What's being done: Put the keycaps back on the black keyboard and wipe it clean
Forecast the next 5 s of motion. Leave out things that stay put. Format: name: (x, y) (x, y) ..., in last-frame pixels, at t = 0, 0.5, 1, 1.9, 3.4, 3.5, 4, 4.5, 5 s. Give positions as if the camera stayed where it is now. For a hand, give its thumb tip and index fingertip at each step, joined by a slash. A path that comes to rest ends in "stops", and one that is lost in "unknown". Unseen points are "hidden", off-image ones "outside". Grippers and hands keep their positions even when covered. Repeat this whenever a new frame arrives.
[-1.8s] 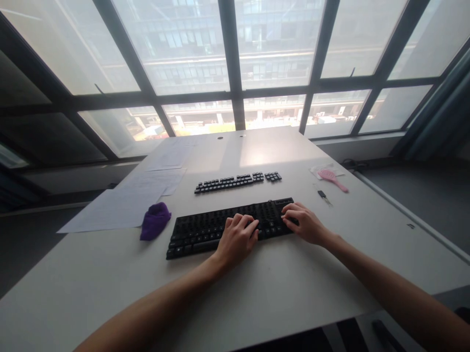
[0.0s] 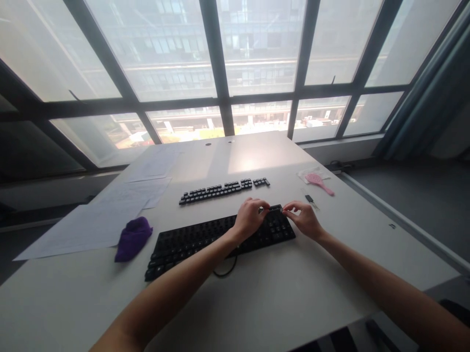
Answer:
black keycap: (268, 210) (277, 220) (279, 221) (278, 223) hidden hidden hidden hidden hidden
black keycap: (282, 210) (283, 214) (281, 218) (280, 221) hidden hidden hidden hidden hidden
black keycap: (268, 184) (268, 184) (268, 184) (268, 184) (269, 183) (267, 183) (280, 198) (285, 217) (283, 218)
left hand: (269, 211)/(271, 210) (276, 224)/(279, 220) (277, 225)/(280, 221) (278, 224)/(279, 225) (247, 221)/(250, 221) (240, 226)/(243, 226) (218, 251)/(225, 245) (221, 250)/(228, 246) (222, 251)/(229, 246)
right hand: (283, 211)/(283, 213) (284, 214)/(284, 215) (284, 219)/(284, 220) (283, 222)/(283, 225) (271, 184)/(270, 183) (268, 184)/(268, 183) (283, 201)/(281, 197) (288, 219)/(287, 215) (287, 221)/(285, 220)

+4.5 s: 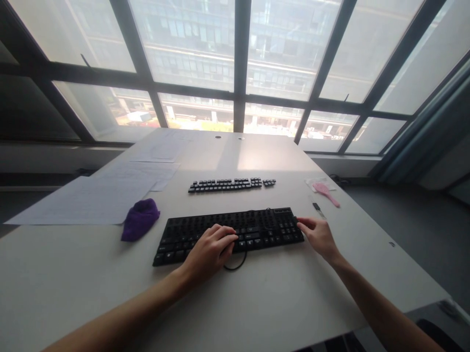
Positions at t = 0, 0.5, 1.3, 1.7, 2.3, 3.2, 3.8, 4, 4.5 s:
black keycap: hidden hidden hidden hidden (190, 194) (171, 217) (165, 237) (166, 237) (165, 241)
black keycap: hidden hidden hidden hidden (199, 193) (186, 208) (177, 233) (176, 235) (174, 240)
left hand: (232, 243)/(239, 240) (233, 244)/(240, 241) (233, 245)/(240, 241) (218, 225)/(224, 220) (189, 195)/(192, 192) (170, 220)/(173, 217) (163, 240)/(169, 238) (163, 240)/(169, 239) (161, 244)/(169, 242)
right hand: (297, 222)/(295, 219) (297, 224)/(293, 223) (296, 225)/(292, 224) (287, 217)/(282, 215) (200, 193)/(200, 194) (188, 208)/(187, 209) (177, 234)/(177, 236) (177, 236)/(176, 237) (177, 240)/(175, 244)

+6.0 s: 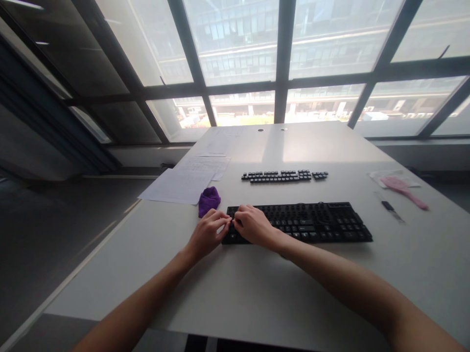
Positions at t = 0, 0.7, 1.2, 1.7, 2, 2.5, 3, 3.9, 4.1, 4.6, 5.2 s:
black keycap: hidden hidden hidden hidden (251, 182) (248, 184) (238, 209) (241, 217) stops
black keycap: hidden hidden hidden hidden (256, 182) (255, 183) (255, 183) (247, 215) stops
left hand: (229, 223)/(233, 224) (230, 222)/(231, 226) (225, 213)/(227, 210) (249, 182)/(251, 180) (252, 181)/(254, 181) (249, 185)/(250, 184) (239, 210)/(237, 208) (242, 219)/(244, 219) (241, 220)/(244, 220) (241, 219)/(244, 219) (240, 217)/(243, 216)
right hand: (233, 221)/(238, 227) (235, 222)/(238, 226) (248, 204)/(245, 208) (262, 180)/(260, 179) (257, 180)/(257, 182) (255, 182)/(256, 186) (255, 184)/(255, 184) (248, 217)/(246, 218) stops

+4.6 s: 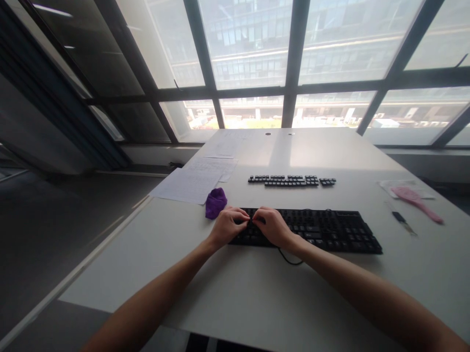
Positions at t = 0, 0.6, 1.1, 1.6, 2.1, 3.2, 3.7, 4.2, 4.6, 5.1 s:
black keycap: hidden hidden hidden hidden hidden (268, 185) (268, 185) (266, 183) (262, 194) (261, 219)
black keycap: hidden hidden hidden hidden hidden (271, 185) (271, 185) (270, 183) (269, 190) (264, 218)
left hand: (248, 221)/(251, 221) (246, 219)/(249, 218) (246, 221)/(250, 222) (249, 220)/(249, 228) (249, 220)/(250, 227) (248, 220)/(249, 227) (261, 186)/(263, 184) (265, 184)/(267, 187) (262, 195)/(263, 193) (259, 220)/(261, 219)
right hand: (254, 221)/(253, 223) (255, 221)/(254, 223) (255, 221)/(253, 222) (254, 221)/(252, 225) (255, 220)/(253, 224) (254, 220)/(252, 228) (277, 184)/(275, 186) (270, 183)/(270, 187) (269, 190)/(268, 192) (264, 217)/(262, 218)

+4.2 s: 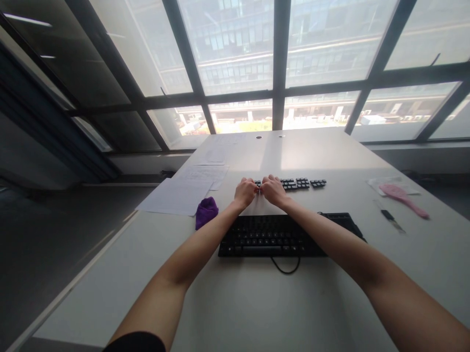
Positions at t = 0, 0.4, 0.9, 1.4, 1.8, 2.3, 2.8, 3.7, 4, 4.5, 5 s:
black keycap: (257, 190) (253, 202) (251, 229) (251, 229) (252, 231) (252, 231) (252, 231) (252, 231) hidden hidden hidden
black keycap: (261, 190) (259, 198) (255, 228) (256, 229) (255, 231) (256, 231) (256, 231) (256, 231) hidden hidden hidden
left hand: (257, 190)/(259, 192) (253, 202)/(254, 201) (251, 229)/(253, 228) (251, 231)/(254, 232) (251, 233)/(255, 236) (251, 233)/(254, 236) (252, 233)/(254, 237) (252, 232)/(253, 236) (248, 223)/(253, 220) (266, 190)/(268, 189) (262, 193)/(265, 193)
right hand: (261, 188)/(262, 193) (260, 197)/(259, 199) (256, 226)/(255, 227) (257, 229)/(257, 233) (256, 229)/(259, 236) (255, 230)/(258, 237) (255, 230)/(257, 236) (255, 230)/(257, 236) (263, 218)/(261, 221) (272, 189)/(271, 191) (270, 190)/(269, 194)

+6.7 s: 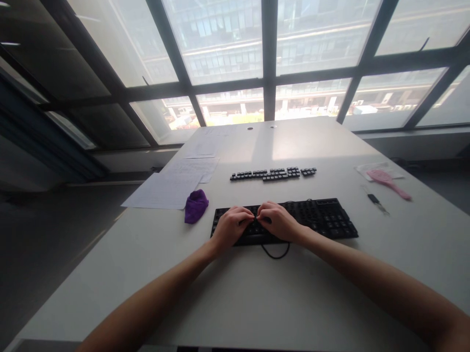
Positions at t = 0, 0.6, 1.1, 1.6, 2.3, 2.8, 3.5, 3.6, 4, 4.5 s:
black keycap: (264, 180) (264, 180) (264, 180) (264, 180) (264, 180) (263, 178) (263, 209) (264, 214) stops
black keycap: (268, 179) (268, 179) (268, 179) (268, 179) (268, 179) (268, 178) (270, 207) (269, 212) (269, 215) (269, 216)
left hand: (253, 219)/(256, 222) (252, 219)/(254, 223) (252, 219)/(255, 222) (251, 217)/(254, 218) (254, 189)/(257, 186) (264, 180)/(265, 184) (264, 210)/(265, 211) (265, 215)/(266, 216) (264, 217)/(265, 220) (264, 218)/(268, 222)
right hand: (259, 219)/(258, 224) (258, 219)/(259, 225) (258, 219)/(259, 225) (261, 219)/(257, 223) (272, 186)/(267, 186) (268, 178)/(269, 183) (271, 208)/(270, 210) (271, 213)/(270, 215) (271, 217)/(270, 220) (271, 217)/(271, 224)

